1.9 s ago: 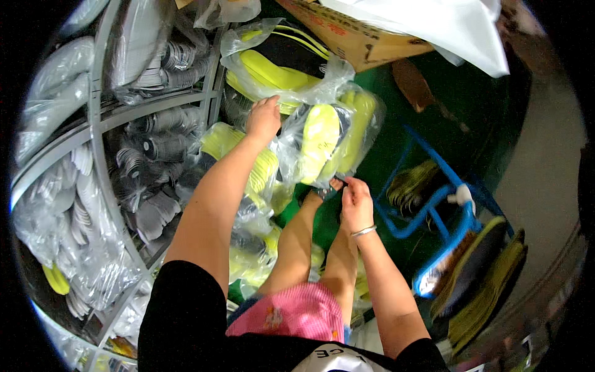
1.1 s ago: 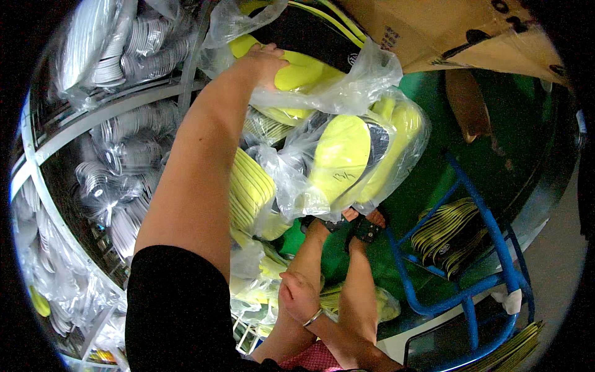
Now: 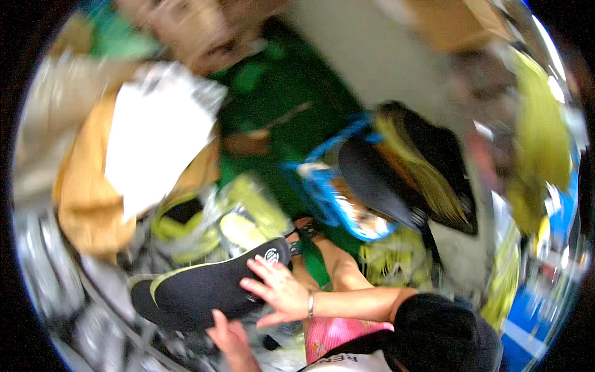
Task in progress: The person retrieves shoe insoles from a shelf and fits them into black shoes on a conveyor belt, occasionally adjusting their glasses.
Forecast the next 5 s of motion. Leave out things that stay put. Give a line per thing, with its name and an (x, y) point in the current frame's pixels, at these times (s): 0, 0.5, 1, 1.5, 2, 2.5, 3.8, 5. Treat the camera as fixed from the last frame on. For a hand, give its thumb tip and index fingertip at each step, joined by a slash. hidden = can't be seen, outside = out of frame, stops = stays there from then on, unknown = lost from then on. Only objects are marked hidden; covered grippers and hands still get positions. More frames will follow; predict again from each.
stack of black and yellow insoles: (212, 286) (447, 328) (527, 249) (501, 228) (504, 230) (501, 234) stops
black-framed glasses: hidden (535, 126) (535, 126) (535, 126) (535, 126) (535, 126) (558, 238) hidden
left hand: (213, 311)/(201, 295) (419, 367)/(415, 318) (528, 257)/(513, 253) (509, 223)/(496, 203) (507, 228)/(498, 221) (540, 185)/(537, 174) (558, 219)/(551, 215) unknown
right hand: (262, 316)/(247, 277) (429, 352)/(465, 326) (511, 288)/(523, 260) (491, 252)/(500, 236) (496, 252)/(503, 242) (505, 259)/(509, 251) (562, 240)/(562, 232) unknown

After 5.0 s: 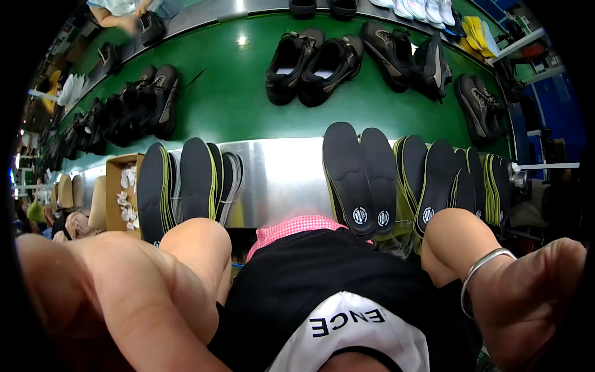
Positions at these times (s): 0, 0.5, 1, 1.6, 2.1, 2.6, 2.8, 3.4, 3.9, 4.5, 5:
stack of black and yellow insoles: (348, 177) (348, 177) (348, 177) (348, 177) (348, 177) (348, 177) (348, 177) (340, 162) (336, 141) stops
black and brown shoe: (292, 65) (292, 65) (292, 65) (292, 65) (280, 59) (308, 64) (328, 66) (223, 66) stops
black and brown shoe: (331, 69) (331, 69) (331, 69) (331, 69) (320, 63) (340, 55) (359, 56) (258, 71) stops
black and brown shoe: (388, 56) (388, 56) (388, 56) (388, 56) (388, 56) (399, 69) (398, 74) (398, 74) (398, 74) (317, 86) (316, 83)
black and brown shoe: (431, 65) (431, 65) (431, 65) (423, 56) (416, 44) (425, 63) (345, 47) stops
black insole with yellow underside: hidden hidden hidden hidden hidden hidden hidden hidden (349, 154) (349, 93) (341, 84)

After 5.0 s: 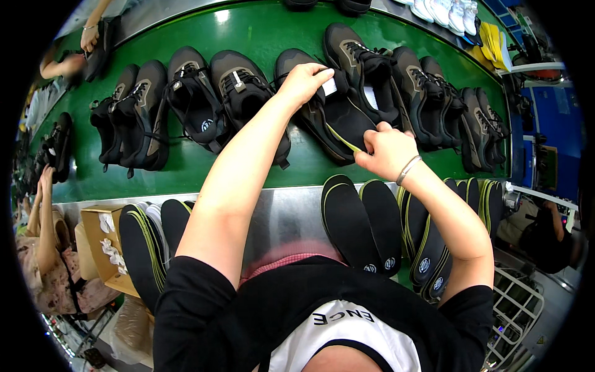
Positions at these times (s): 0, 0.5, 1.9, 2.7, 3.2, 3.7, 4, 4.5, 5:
black and brown shoe: (316, 107) (318, 108) (313, 110) (294, 85) stops
black and brown shoe: (363, 74) (363, 74) (363, 74) (363, 74) (363, 74) (363, 74) (363, 74) (350, 95) (350, 99)
black insole with yellow underside: (353, 128) (339, 120) (329, 123) (318, 112) (309, 104) stops
black insole with yellow underside: hidden hidden (390, 218) (390, 218) (396, 214) (401, 196) (422, 176) (429, 156) (389, 127)
left hand: (333, 74)/(331, 73) (334, 74)/(330, 71) (331, 77)/(324, 72) (379, 111)/(378, 86) (352, 218)/(364, 204) (400, 194)/(402, 188) (408, 136)/(402, 120) (377, 71)/(370, 67) (368, 70)/(362, 70)
right hand: (362, 158)/(372, 146) (342, 131)/(346, 126) (347, 157)/(343, 148) (386, 251)/(398, 235) (390, 247)/(403, 242) (396, 240)/(413, 229) (420, 190)/(424, 187) (416, 145)/(416, 150) (383, 140)/(390, 120)

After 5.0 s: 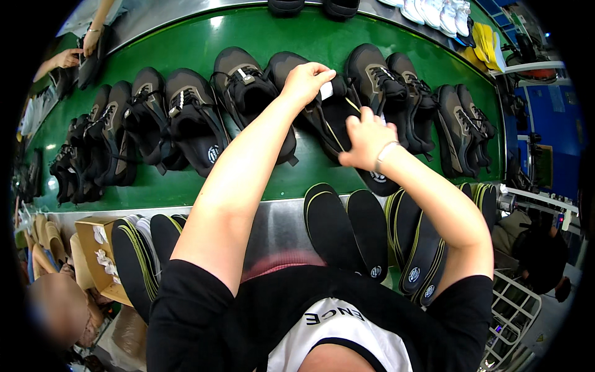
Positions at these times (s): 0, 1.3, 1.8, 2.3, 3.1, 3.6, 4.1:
black and brown shoe: (316, 107) (314, 109) (314, 110) (309, 105) (243, 94) stops
black and brown shoe: (374, 86) (374, 86) (374, 86) (374, 86) (365, 106) (354, 115) (353, 116)
black insole with yellow underside: (355, 138) (331, 120) (330, 126) (249, 117) stops
black insole with yellow underside: hidden hidden hidden (346, 230) (419, 192) (378, 137) (380, 141)
left hand: (333, 75)/(329, 75) (333, 78)/(328, 75) (335, 78)/(328, 74) (321, 80)/(334, 67) (389, 114)/(401, 94) (371, 96)/(369, 94) (371, 95)/(368, 89)
right hand: (347, 152)/(357, 128) (335, 132)/(332, 125) (346, 154)/(341, 144) (337, 255)/(356, 225) (423, 196)/(424, 192) (373, 140)/(377, 136) (391, 161)/(399, 158)

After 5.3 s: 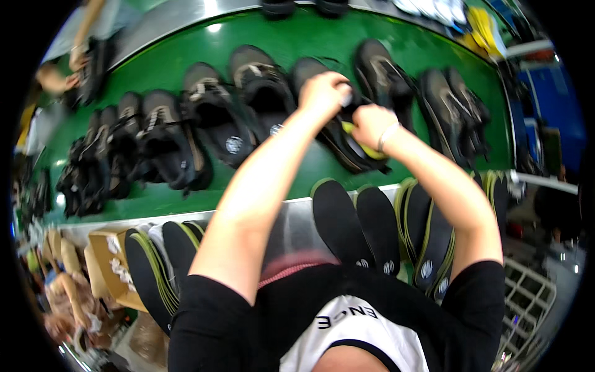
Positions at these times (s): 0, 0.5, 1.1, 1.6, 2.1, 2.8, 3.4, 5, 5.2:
black and brown shoe: (335, 116) (333, 123) (337, 123) (333, 127) (353, 139) (319, 115) (335, 126) (311, 125) (311, 124)
black insole with yellow underside: (361, 139) (356, 151) (365, 150) (447, 204) (317, 126) (342, 108) (412, 152) (330, 148) (327, 144)
left hand: (347, 90)/(343, 83) (338, 92)/(336, 84) (344, 99)/(341, 90) (345, 101)/(337, 78) (311, 99)/(323, 103) (337, 110)/(333, 104) (366, 130)/(370, 124) (330, 99)/(324, 95) (322, 98)/(315, 92)
right hand: (356, 133)/(363, 131) (348, 144)/(352, 140) (358, 147)/(365, 147) (451, 251)/(453, 248) (348, 147)/(339, 137) (326, 141)/(317, 131) (408, 171)/(420, 155) (332, 149)/(334, 145) (337, 160)/(338, 152)

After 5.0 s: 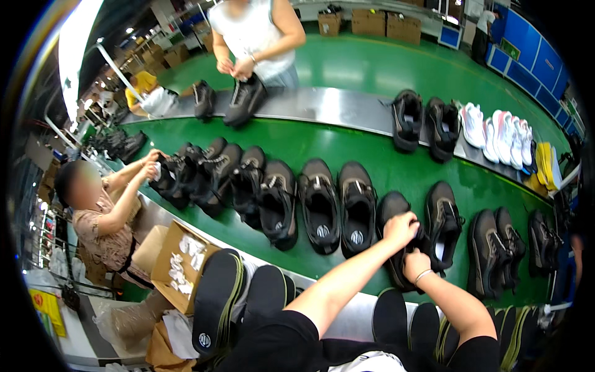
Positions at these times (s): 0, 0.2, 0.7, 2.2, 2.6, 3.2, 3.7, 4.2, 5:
black-framed glasses: hidden hidden hidden (387, 342) (356, 350) (259, 301) (271, 285) (247, 266) (190, 241)
black and brown shoe: (402, 240) (401, 239) (401, 239) (385, 238) stops
black insole with yellow underside: (409, 260) (406, 258) (408, 259) hidden hidden hidden (388, 262) stops
left hand: (421, 223)/(418, 219) (416, 221)/(412, 216) (413, 222)/(409, 217) (338, 344)/(350, 337) (333, 361)/(334, 353) (252, 314)/(249, 308) (260, 310)/(249, 300) (261, 277)/(259, 270) (185, 262)/(186, 250)
right hand: (409, 263)/(411, 261) (409, 273)/(411, 268) (405, 281)/(409, 274) (410, 345)/(402, 341) (374, 351)/(375, 350) (371, 333)/(366, 327) (445, 299)/(448, 293) (418, 344)/(427, 332) (409, 353)/(427, 347)

